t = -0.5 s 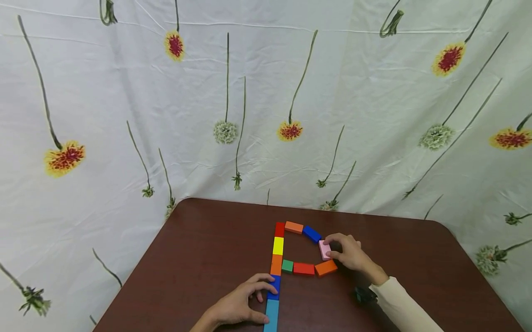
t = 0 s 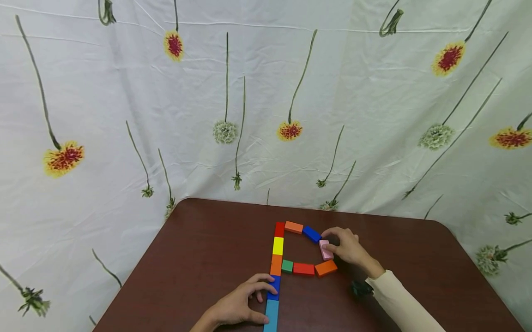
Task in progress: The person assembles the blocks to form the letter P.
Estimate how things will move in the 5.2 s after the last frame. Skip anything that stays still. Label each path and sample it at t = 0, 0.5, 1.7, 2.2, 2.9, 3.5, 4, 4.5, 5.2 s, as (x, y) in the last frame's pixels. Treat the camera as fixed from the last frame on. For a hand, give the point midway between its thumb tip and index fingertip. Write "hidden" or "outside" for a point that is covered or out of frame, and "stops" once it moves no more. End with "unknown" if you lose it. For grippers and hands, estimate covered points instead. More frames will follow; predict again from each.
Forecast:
right hand: (312, 241) (304, 236) (287, 229) (290, 226) (297, 227) (310, 233) (315, 243) (319, 247) (319, 259)

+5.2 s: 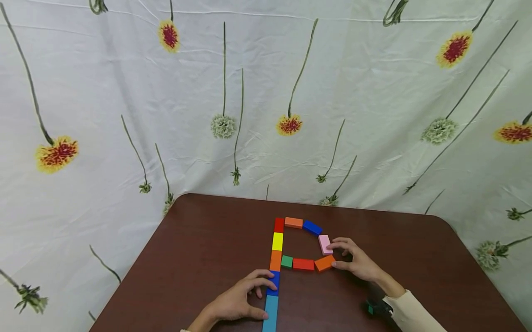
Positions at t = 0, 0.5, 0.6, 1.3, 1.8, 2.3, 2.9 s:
right hand: (319, 255) (318, 254) (318, 254) (303, 262) (295, 264) (275, 262) (276, 262)

